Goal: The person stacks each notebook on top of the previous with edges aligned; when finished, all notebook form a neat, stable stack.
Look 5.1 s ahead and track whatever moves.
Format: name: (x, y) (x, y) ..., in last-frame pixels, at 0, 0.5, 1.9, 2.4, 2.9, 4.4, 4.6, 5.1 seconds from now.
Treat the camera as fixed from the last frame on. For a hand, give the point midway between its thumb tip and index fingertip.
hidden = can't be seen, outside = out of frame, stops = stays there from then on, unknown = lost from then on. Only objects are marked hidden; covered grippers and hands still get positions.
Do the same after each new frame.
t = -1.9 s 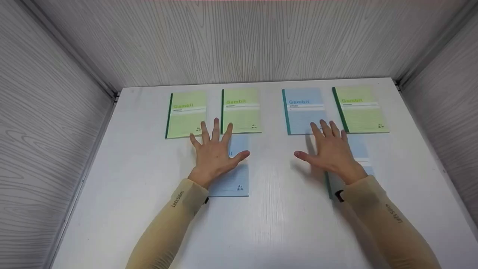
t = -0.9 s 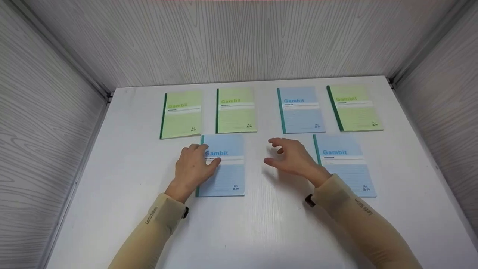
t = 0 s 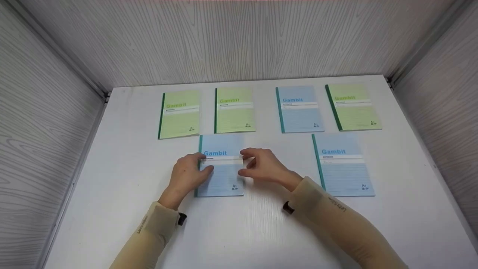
light blue notebook: (220, 164) (221, 163) (229, 138) (235, 112) (235, 103) stops
left hand: (205, 158) (201, 156) (207, 135) (214, 111) (215, 105) (215, 107) (220, 110) (252, 129)
right hand: (236, 159) (237, 162) (245, 138) (249, 110) (250, 104) (247, 107) (252, 110) (290, 125)

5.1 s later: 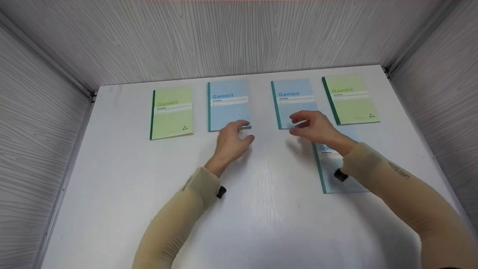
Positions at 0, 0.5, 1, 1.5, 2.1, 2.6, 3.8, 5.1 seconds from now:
light blue notebook: (342, 160) (342, 160) (341, 159) (341, 160) (341, 158) (340, 151) (248, 112) (229, 104)
left hand: (248, 127) (307, 153) (324, 158) (323, 156) (329, 155) (320, 149) (224, 118) (207, 109)
right hand: (287, 121) (344, 138) (354, 146) (352, 147) (349, 149) (350, 147) (263, 106) (243, 100)

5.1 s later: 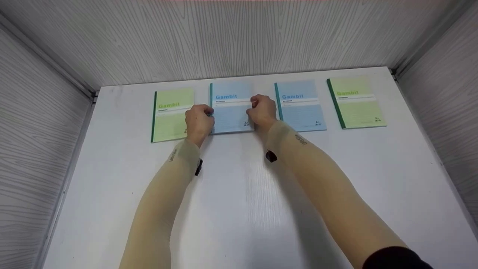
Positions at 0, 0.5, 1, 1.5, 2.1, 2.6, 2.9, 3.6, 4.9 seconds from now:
light green notebook: (173, 115) (173, 115) (173, 115) (175, 114) (169, 118) (169, 120) (177, 114) (224, 101) (232, 107)
left hand: (209, 111) (208, 112) (172, 114) (155, 121) (150, 123) (149, 125) (156, 123) (202, 110) (211, 114)
right hand: (246, 103) (238, 99) (197, 115) (185, 122) (184, 128) (187, 125) (195, 115) (238, 102) (248, 108)

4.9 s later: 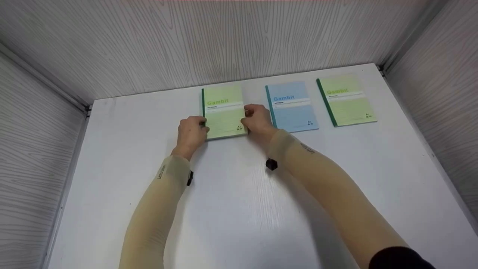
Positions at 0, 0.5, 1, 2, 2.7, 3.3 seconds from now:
left hand: (204, 120) (214, 113) (258, 114) (274, 112) (278, 107) (267, 109)
right hand: (240, 112) (269, 109) (302, 105) (306, 108) (306, 107) (303, 102)

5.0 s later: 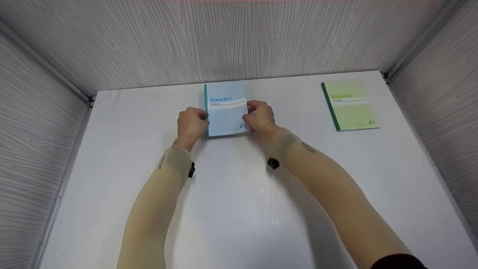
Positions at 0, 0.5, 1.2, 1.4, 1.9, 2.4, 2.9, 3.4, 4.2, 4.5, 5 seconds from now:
light green notebook: (350, 105) (350, 105) (350, 105) (350, 105) (350, 105) (350, 105) (348, 104) (344, 108) (337, 113) (310, 108) (249, 102)
left hand: (204, 115) (206, 114) (213, 110) (230, 108) (290, 112) (331, 118) (336, 115) (330, 113) (313, 119) (288, 116) (228, 113)
right hand: (242, 108) (244, 109) (250, 109) (264, 107) (329, 110) (365, 111) (362, 110) (360, 112) (352, 115) (326, 112) (264, 104)

